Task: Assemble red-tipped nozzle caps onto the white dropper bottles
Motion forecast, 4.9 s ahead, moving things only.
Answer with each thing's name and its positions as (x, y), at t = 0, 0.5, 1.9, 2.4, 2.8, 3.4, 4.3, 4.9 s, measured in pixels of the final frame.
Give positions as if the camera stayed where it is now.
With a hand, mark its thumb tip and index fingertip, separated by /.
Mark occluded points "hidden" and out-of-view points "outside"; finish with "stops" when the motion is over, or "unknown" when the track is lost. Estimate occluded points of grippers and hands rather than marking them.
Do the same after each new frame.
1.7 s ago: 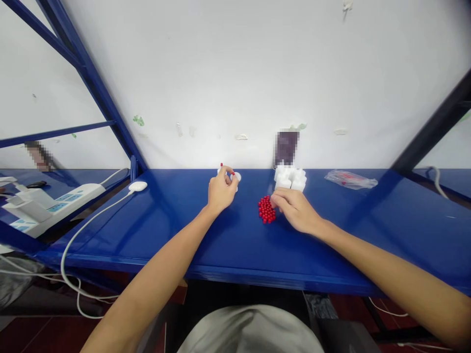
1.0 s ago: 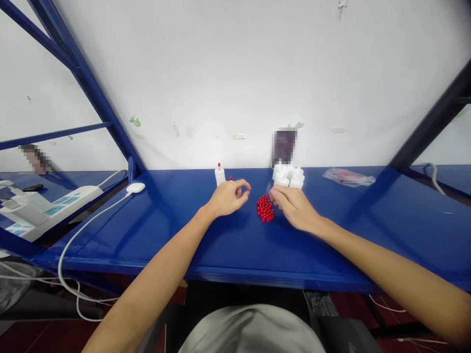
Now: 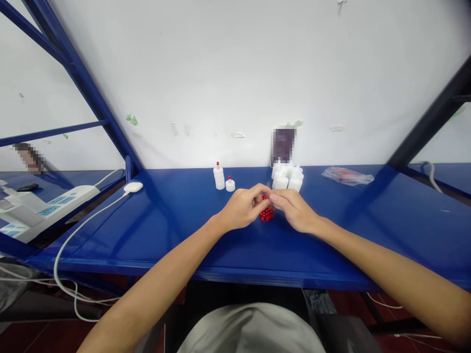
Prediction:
white dropper bottle: hidden (275, 207) (232, 172) hidden hidden hidden hidden hidden
white dropper bottle: hidden hidden hidden hidden hidden (277, 199) (262, 187) (230, 176)
left hand: (270, 201)/(271, 198) (268, 203)/(271, 199) (231, 172)/(230, 172) (232, 178)/(233, 171) (256, 212)/(257, 209) (268, 196)/(268, 194) (254, 182)/(251, 184) (227, 171)/(227, 170)
right hand: (269, 194)/(276, 210) (267, 196)/(277, 214) (262, 204)/(271, 207) (266, 198)/(269, 207) (274, 193)/(272, 203) (272, 190)/(271, 202) (274, 192)/(272, 181) (298, 164)/(298, 162)

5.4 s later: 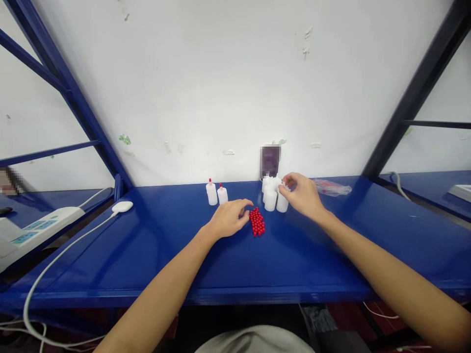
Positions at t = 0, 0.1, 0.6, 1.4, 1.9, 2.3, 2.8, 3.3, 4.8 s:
white dropper bottle: (283, 200) (283, 200) (285, 204) (278, 207) (269, 217) (269, 216) (266, 212) (267, 212) (220, 186)
red nozzle cap: hidden hidden hidden hidden hidden hidden (258, 207) (260, 208) (216, 179)
left hand: (246, 213)/(252, 207) (247, 217)/(253, 210) (249, 213)/(249, 213) (247, 210)/(249, 210) (248, 211)/(249, 210) (248, 211)/(249, 210) (258, 209)/(259, 206) (260, 213)/(263, 210) (219, 183)/(219, 182)
right hand: (282, 187)/(283, 186) (283, 187)/(285, 187) (283, 189)/(284, 190) (280, 194)/(283, 197) (266, 204)/(266, 209) (263, 207)/(266, 208) (258, 213)/(259, 216) (258, 218)/(258, 217) (262, 208)/(263, 219)

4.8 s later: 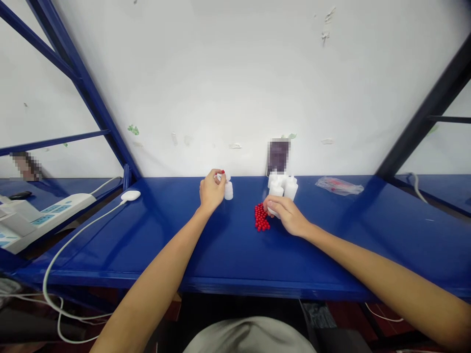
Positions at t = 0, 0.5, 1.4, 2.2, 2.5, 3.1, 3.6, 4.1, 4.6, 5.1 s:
white dropper bottle: (272, 209) (272, 206) (272, 202) (254, 205) (247, 207) (230, 205) (221, 201) stops
red nozzle cap: hidden hidden hidden hidden (243, 200) hidden hidden (220, 197) stops
left hand: (225, 176)/(224, 175) (238, 187)/(239, 184) (252, 206)/(253, 205) (265, 214)/(270, 211) (244, 202)/(243, 205) (230, 203)/(227, 206) (227, 188)/(220, 197) (252, 212)/(256, 207) (263, 207)/(265, 204) (264, 208)/(267, 205)
right hand: (268, 203)/(268, 213) (264, 209)/(263, 210) (265, 204)/(262, 199) (263, 207)/(270, 222) (263, 204)/(269, 216) (265, 205)/(268, 217) (270, 193)/(267, 207) (272, 193)/(274, 206) (269, 208)/(267, 214) (271, 211)/(270, 218)

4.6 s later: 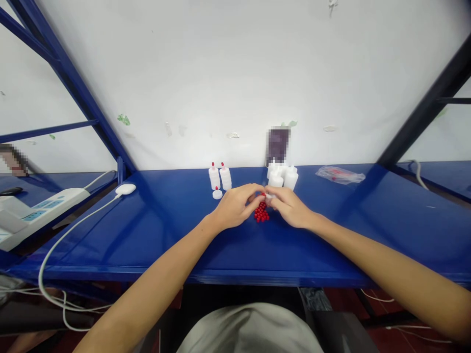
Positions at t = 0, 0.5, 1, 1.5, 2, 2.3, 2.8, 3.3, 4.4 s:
white dropper bottle: (269, 197) (271, 198) (258, 194) (246, 189) (218, 191) stops
red nozzle cap: (263, 194) (264, 194) (261, 200) (238, 181) (216, 184) stops
left hand: (262, 198)/(264, 195) (263, 199)/(266, 196) (263, 206)/(267, 204) (239, 184)/(240, 186) (219, 186)/(214, 189) (235, 189)/(233, 190) (258, 203)/(256, 201) (265, 206)/(275, 201) (270, 207)/(273, 204)

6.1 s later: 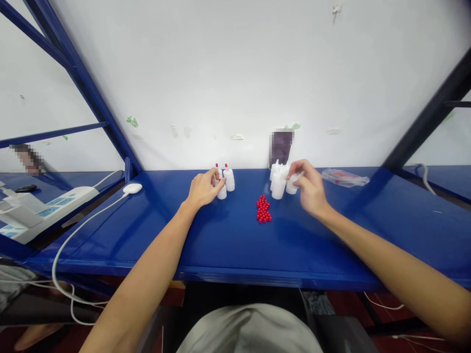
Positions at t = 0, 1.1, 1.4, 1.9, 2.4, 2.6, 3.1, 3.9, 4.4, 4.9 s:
white dropper bottle: (278, 186) (278, 186) (278, 186) (280, 192) (279, 193) (280, 193) (277, 197) (277, 198) (278, 200) (272, 197)
left hand: (224, 180)/(219, 182) (255, 207)/(258, 205) (256, 208)/(256, 207) (256, 210)/(255, 208) (256, 210)/(255, 208) (256, 201)/(255, 199) (266, 199)/(267, 196) (266, 201)/(268, 198) (268, 205)/(276, 201) (262, 194)/(266, 192)
right hand: (295, 183)/(291, 174) (280, 177)/(280, 169) (280, 177)/(279, 167) (280, 177)/(277, 177) (276, 183)/(273, 186) (271, 188)/(269, 193) (267, 200)/(270, 205) (266, 202)/(262, 195) (264, 201)/(273, 212) (264, 197)/(269, 207)

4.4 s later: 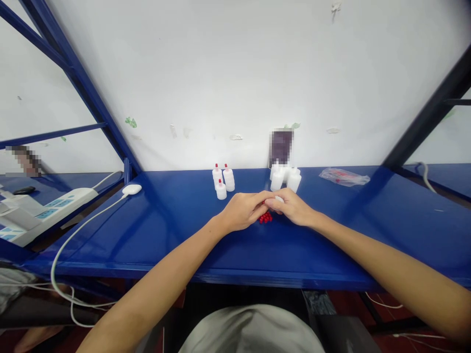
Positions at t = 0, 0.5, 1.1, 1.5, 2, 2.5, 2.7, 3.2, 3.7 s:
white dropper bottle: (278, 200) (272, 197) (221, 188) stops
red nozzle cap: (265, 194) (263, 191) (219, 177) stops
left hand: (268, 205)/(276, 201) (263, 194)/(266, 192) (222, 180)/(221, 181) (217, 173)/(215, 173) (254, 209)/(260, 209) (256, 211)/(257, 211) (256, 203)/(257, 202) (264, 199)/(263, 197) (266, 204)/(272, 203)
right hand: (264, 201)/(273, 212) (264, 197)/(269, 207) (274, 190)/(273, 198) (269, 192)/(271, 197) (267, 195)/(268, 196) (266, 196)/(267, 197) (267, 194)/(265, 194) (263, 201)/(262, 204) (266, 199)/(265, 211)

